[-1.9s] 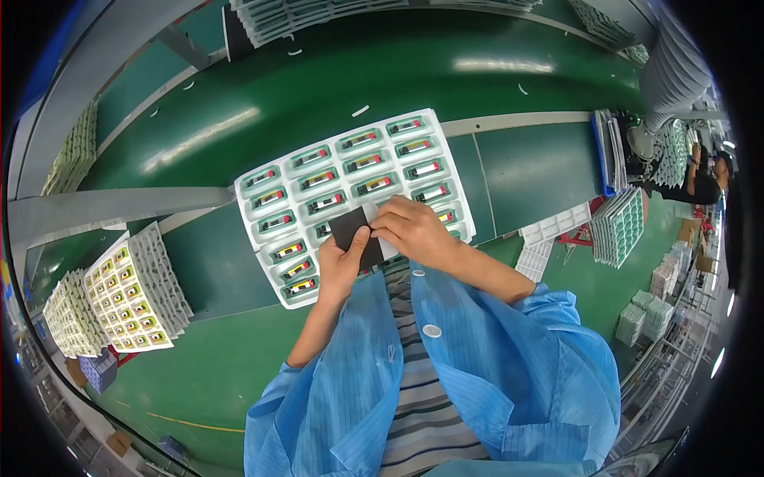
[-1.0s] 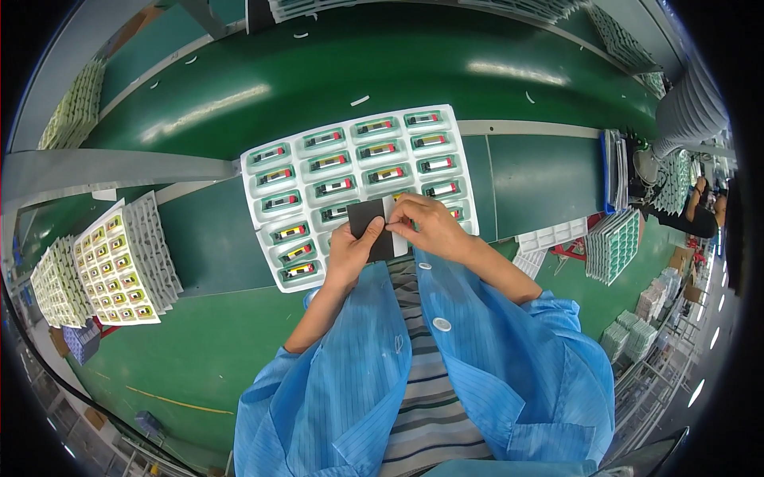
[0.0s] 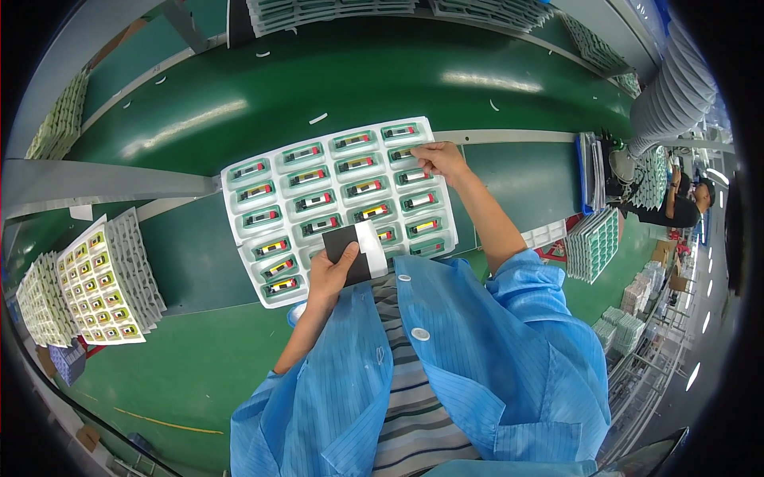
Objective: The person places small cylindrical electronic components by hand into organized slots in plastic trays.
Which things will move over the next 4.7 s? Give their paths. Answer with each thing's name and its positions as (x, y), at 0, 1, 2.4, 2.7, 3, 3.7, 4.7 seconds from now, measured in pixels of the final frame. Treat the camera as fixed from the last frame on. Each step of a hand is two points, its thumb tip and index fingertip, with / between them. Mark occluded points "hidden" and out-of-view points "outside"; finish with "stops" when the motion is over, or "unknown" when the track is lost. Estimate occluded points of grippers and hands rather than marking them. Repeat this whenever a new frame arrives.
black foam pad sheet with white backing: (355, 252) (343, 240) (351, 243) (351, 244) (348, 241) (351, 234) (352, 242)
left hand: (355, 244)/(357, 245) (356, 245)/(350, 232) (355, 250)/(350, 235) (356, 250)/(352, 235) (353, 246)/(349, 232) (357, 241)/(354, 228) (352, 246)/(349, 232)
right hand: (413, 151)/(415, 154) (370, 247)/(368, 239) (422, 177)/(423, 182) (421, 177)/(422, 182) (420, 176)/(427, 181) (374, 259)/(376, 250) (425, 200)/(425, 203)

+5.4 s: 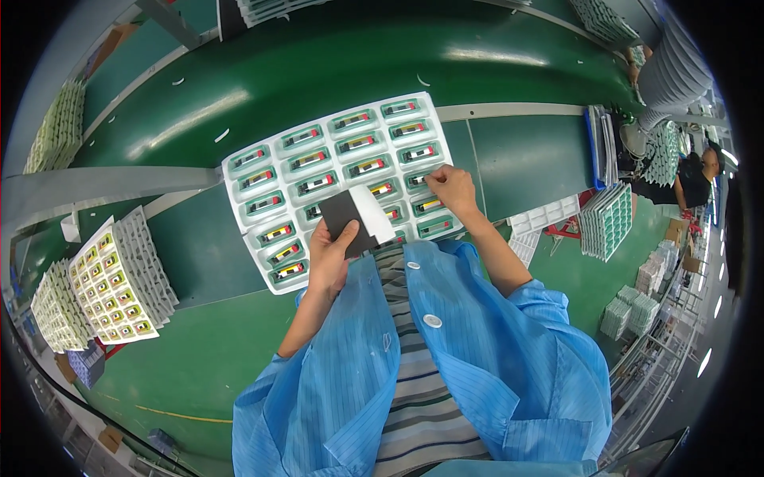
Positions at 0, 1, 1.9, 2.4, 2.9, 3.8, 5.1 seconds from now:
black foam pad sheet with white backing: (356, 219) (370, 220) (363, 215) (363, 215) (364, 212) (375, 241) (374, 246)
left hand: (357, 225)/(353, 209) (371, 235)/(366, 216) (363, 228)/(355, 211) (364, 228)/(357, 209) (370, 232)/(359, 204) (379, 229)/(383, 225) (356, 227)/(361, 224)
right hand: (428, 178)/(435, 179) (392, 248)/(396, 240) (441, 203)/(439, 210) (436, 203)/(435, 208) (409, 222)/(412, 211) (394, 229)/(396, 217) (442, 231)/(444, 228)

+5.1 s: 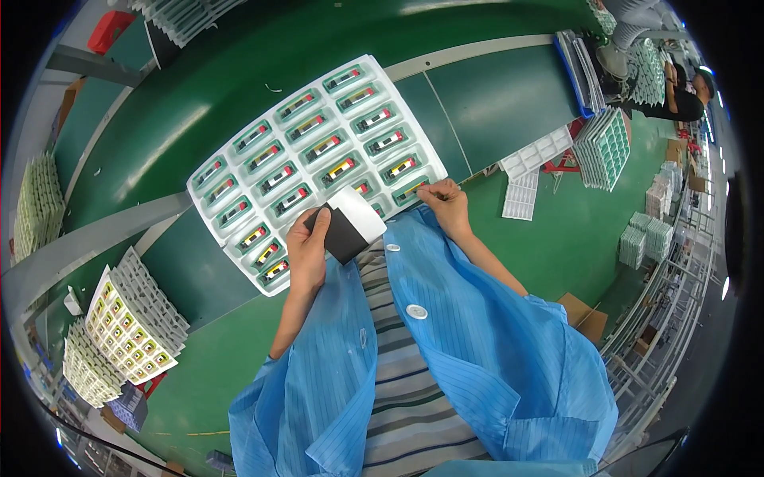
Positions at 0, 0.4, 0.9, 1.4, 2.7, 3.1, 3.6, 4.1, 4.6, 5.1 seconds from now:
black foam pad sheet with white backing: (347, 228) (346, 227) (313, 227) (234, 280) (241, 265) (237, 266) (249, 267) (262, 263) (250, 276) (254, 304)
white plastic tray of green components: (313, 171) (313, 171) (313, 171) (313, 171) (306, 168) (314, 167) (310, 175) (311, 171) (302, 187) (292, 190)
left hand: (323, 213)/(330, 208) (322, 212)/(329, 208) (284, 216)/(288, 208) (213, 255)/(225, 256) (220, 234)/(225, 226) (215, 236)/(221, 224) (224, 230)/(227, 223) (227, 233)/(228, 221) (218, 243)/(223, 231) (218, 272)/(223, 259)
right hand: (422, 194)/(423, 189) (418, 195)/(420, 189) (418, 193)/(419, 188) (425, 185)/(438, 186) (389, 113)/(399, 110) (386, 116)/(393, 106) (410, 110)/(409, 100) (414, 104)/(410, 94) (411, 106)/(405, 98) (389, 86)/(380, 81)

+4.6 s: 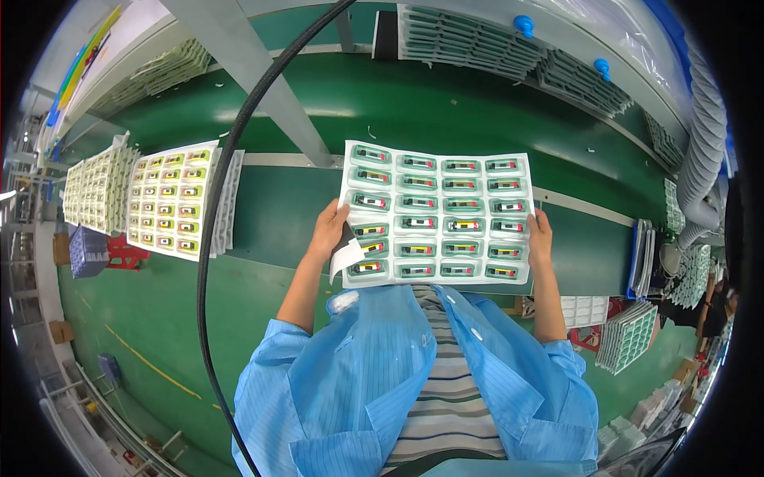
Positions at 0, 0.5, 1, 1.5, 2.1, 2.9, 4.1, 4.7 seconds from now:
black foam pad sheet with white backing: (346, 248) (340, 267) (284, 302) (135, 226) (161, 198) hidden hidden (344, 243)
white plastic tray of green components: (438, 217) (435, 214) (381, 228) (221, 182) (221, 178) (216, 180) (205, 181) (205, 181)
left hand: (347, 206)/(355, 201) (336, 222)/(342, 218) (280, 251)/(281, 245) (138, 189)/(141, 187) (160, 169)/(157, 169) (150, 179)/(146, 178) (290, 193)/(286, 181) (353, 241)/(342, 242)
right hand: (530, 215)/(528, 208) (525, 193)/(520, 187) (469, 193)/(465, 187) (310, 150)/(308, 145) (287, 172)/(290, 164) (259, 175)/(265, 165) (297, 229)/(298, 226) (354, 236)/(355, 235)

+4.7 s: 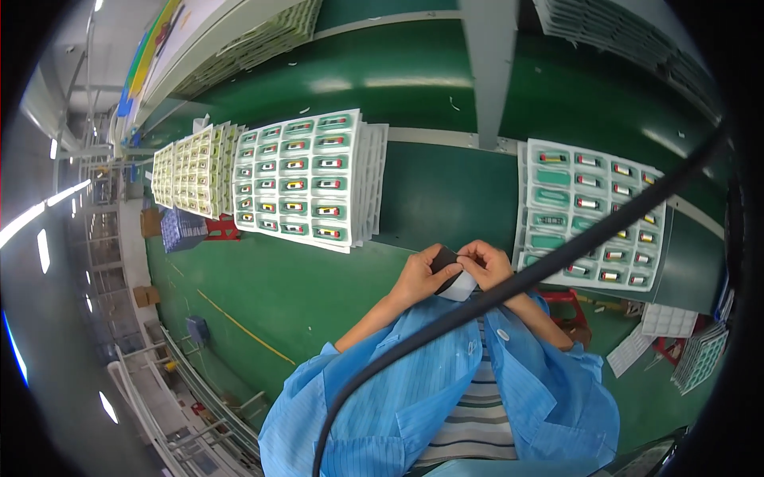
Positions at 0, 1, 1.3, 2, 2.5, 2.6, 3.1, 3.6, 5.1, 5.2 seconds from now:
black foam pad sheet with white backing: (450, 267) (455, 261) (388, 245) (352, 226) (354, 230) (354, 231) (356, 236) (354, 238) (438, 345) (474, 361)
white plastic tray of green components: (292, 179) (292, 179) (290, 180) (296, 184) (287, 178) (284, 174) (289, 178) (283, 178) (331, 229) (365, 242)
left hand: (461, 267)/(448, 265) (315, 223)/(309, 216) (241, 199)/(238, 192) (234, 176)/(237, 182) (229, 183)/(229, 186) (227, 179)/(227, 183) (232, 179)/(236, 179) (225, 179)/(230, 177) (215, 198)/(221, 189) (228, 202)/(238, 194)
right hand: (462, 259)/(463, 256) (454, 234)/(450, 235) (367, 212)/(379, 213) (326, 184)/(342, 173) (332, 191)/(341, 186) (326, 189)/(334, 182) (336, 182)/(354, 183) (337, 184)/(348, 168) (433, 268)/(435, 243) (478, 287)/(477, 262)

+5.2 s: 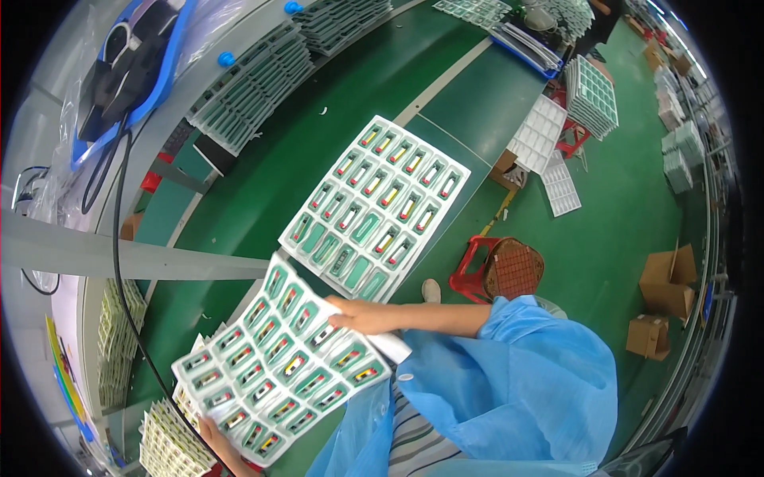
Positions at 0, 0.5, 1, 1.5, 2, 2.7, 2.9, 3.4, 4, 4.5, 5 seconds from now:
black foam pad sheet with white backing: (390, 347) (491, 240) (558, 133) (553, 96) (544, 100) (458, 147) (428, 176) (397, 232) (410, 237) (402, 242) (402, 245)
white plastic tray of green components: (279, 364) (358, 263) (454, 136) (483, 109) (477, 116) (482, 111) stops
left hand: (209, 417)/(209, 409) (254, 322)/(260, 324) (371, 158)/(375, 168) (439, 133)/(440, 138) (442, 147)/(444, 154) (462, 148)/(446, 145) (432, 181)/(418, 178) (403, 226)/(394, 217) (406, 230)/(402, 228) (398, 239)/(393, 235) (397, 241)/(393, 239)
right hand: (329, 320)/(322, 310) (441, 204)/(426, 195) (523, 103)/(511, 95) (522, 79)/(514, 77) (514, 84)/(509, 81) (443, 114)/(435, 114) (416, 145)/(409, 141) (399, 197)/(395, 191) (416, 225)/(418, 218) (366, 151)/(367, 152) (363, 153)/(365, 152)

